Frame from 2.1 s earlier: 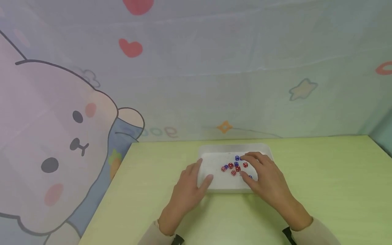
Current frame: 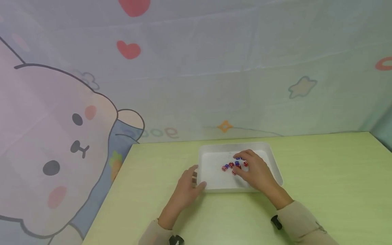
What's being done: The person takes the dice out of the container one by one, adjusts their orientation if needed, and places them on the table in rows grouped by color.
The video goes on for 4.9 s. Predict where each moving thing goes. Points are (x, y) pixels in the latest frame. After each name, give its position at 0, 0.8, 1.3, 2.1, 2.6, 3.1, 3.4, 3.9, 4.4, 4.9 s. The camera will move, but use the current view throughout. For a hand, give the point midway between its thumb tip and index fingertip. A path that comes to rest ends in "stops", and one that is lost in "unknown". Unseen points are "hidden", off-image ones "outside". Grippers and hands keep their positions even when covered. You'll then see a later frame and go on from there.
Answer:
right hand: (231, 161) (230, 160) (228, 161) (227, 162) (226, 164) (227, 167) (228, 167) (227, 167) (228, 166) (225, 168)

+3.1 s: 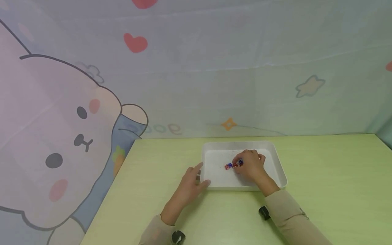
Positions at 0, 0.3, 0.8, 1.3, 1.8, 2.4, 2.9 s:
red die: (235, 165) (235, 165) (234, 165) (236, 164) (232, 166) (225, 176) (217, 191)
right hand: (231, 165) (231, 164) (231, 165) (232, 163) (229, 165) (222, 175) (215, 189)

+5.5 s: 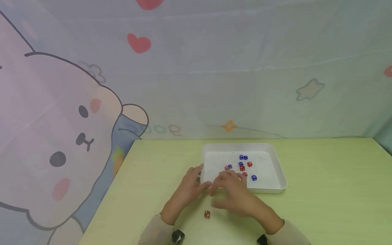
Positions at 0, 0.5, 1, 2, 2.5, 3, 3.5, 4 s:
right hand: (210, 196) (223, 181) (232, 174) (240, 170) (240, 173) (241, 177) (240, 176) (236, 178)

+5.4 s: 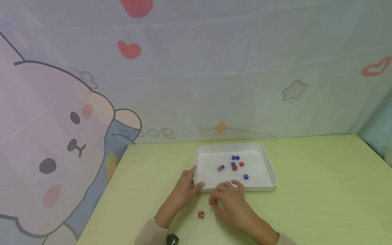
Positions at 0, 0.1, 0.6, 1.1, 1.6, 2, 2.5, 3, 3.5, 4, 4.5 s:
red die: (215, 204) (215, 205) (214, 211) (216, 214) stops
right hand: (212, 201) (211, 202) (213, 209) (214, 211) (209, 205) (207, 194) (213, 181) (216, 171) (217, 168) stops

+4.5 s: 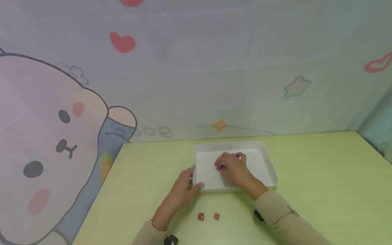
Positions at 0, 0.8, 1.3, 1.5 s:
red die: (219, 167) (221, 171) (222, 174) (223, 175)
right hand: (216, 166) (219, 171) (221, 174) (221, 175)

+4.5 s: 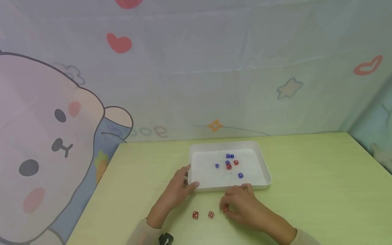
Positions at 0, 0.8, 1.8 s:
right hand: (221, 208) (222, 212) (221, 191)

